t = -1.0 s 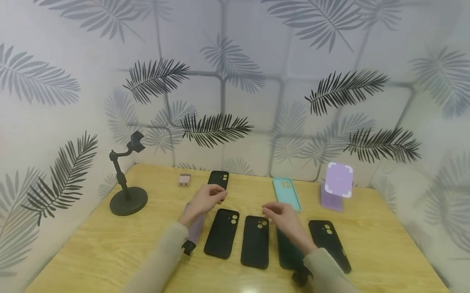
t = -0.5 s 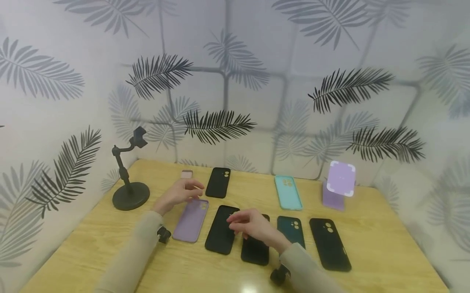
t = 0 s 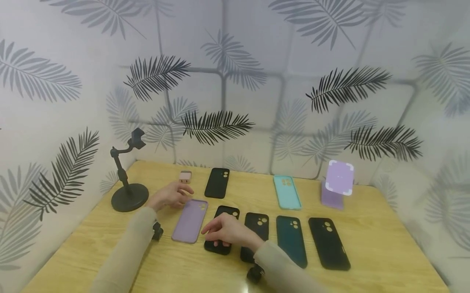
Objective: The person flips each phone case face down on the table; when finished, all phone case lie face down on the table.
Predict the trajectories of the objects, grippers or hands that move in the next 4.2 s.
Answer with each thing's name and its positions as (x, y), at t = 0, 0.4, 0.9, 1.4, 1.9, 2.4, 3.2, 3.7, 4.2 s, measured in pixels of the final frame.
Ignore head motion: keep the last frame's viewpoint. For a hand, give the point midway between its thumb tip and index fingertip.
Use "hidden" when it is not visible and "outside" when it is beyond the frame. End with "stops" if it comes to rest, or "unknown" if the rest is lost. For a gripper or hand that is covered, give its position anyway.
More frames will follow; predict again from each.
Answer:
left hand: (196, 193) (196, 195) (194, 196) (194, 192) (197, 187) (204, 187) (198, 200) (196, 201) (208, 194)
right hand: (207, 228) (200, 233) (199, 232) (198, 230) (192, 224) (197, 213) (201, 216) (203, 220) (221, 221)

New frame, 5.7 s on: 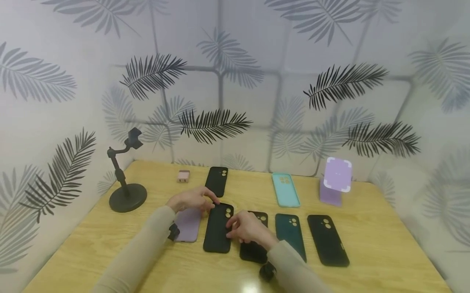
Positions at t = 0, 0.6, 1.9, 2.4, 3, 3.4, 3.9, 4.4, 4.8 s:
left hand: (218, 201) (223, 195) (225, 198) (224, 201) (220, 202) (219, 203) (218, 200) (210, 184) (207, 183)
right hand: (228, 225) (224, 213) (225, 208) (232, 205) (234, 212) (234, 213) (236, 209) (232, 195) (229, 190)

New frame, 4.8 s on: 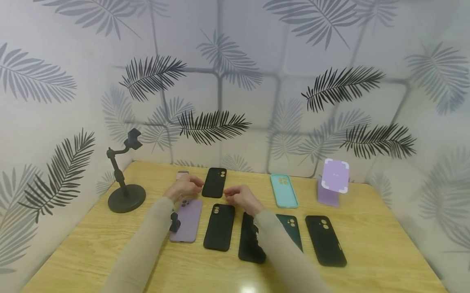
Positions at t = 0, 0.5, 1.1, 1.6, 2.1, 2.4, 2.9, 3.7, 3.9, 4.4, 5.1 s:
left hand: (205, 184) (206, 184) (207, 178) (213, 175) (218, 179) (219, 184) (215, 187) (211, 185) (211, 185) (226, 187) (241, 217)
right hand: (228, 191) (227, 191) (222, 192) (218, 186) (220, 181) (221, 182) (228, 184) (228, 189) (229, 189) (244, 190) (269, 225)

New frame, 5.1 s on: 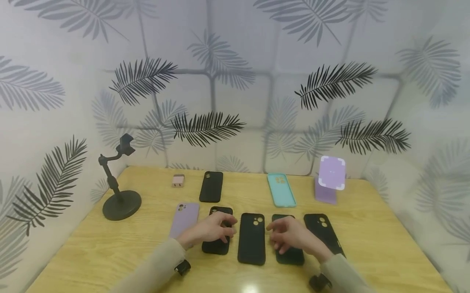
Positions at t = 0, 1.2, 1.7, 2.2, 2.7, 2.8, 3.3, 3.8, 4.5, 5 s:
left hand: (238, 219) (245, 220) (249, 209) (253, 214) (250, 223) (248, 223) (247, 220) (258, 216) (275, 231) (274, 225)
right hand: (266, 226) (258, 227) (253, 223) (253, 219) (262, 219) (262, 222) (264, 220) (283, 215) (292, 229) (288, 224)

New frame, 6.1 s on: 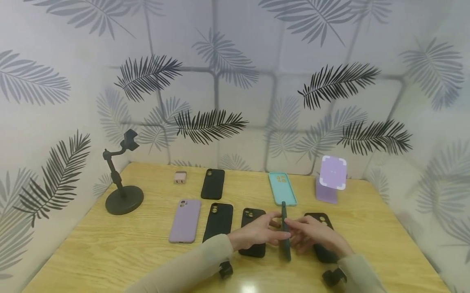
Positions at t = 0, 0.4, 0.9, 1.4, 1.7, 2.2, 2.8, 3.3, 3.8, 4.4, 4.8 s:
left hand: (283, 217) (285, 220) (280, 225) (280, 226) (279, 225) (274, 205) (275, 192) (275, 193) (274, 192) (272, 188) (277, 185)
right hand: (284, 221) (284, 220) (292, 220) (295, 225) (296, 224) (293, 209) (293, 195) (290, 196) (288, 196) (284, 192) (282, 187)

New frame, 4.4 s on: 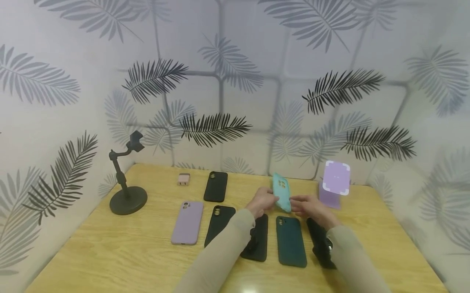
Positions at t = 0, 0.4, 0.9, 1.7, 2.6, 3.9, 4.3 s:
left hand: (275, 191) (280, 189) (284, 188) (279, 198) (273, 197) (297, 218) (307, 232)
right hand: (287, 196) (285, 191) (285, 187) (288, 189) (292, 197) (319, 216) (325, 226)

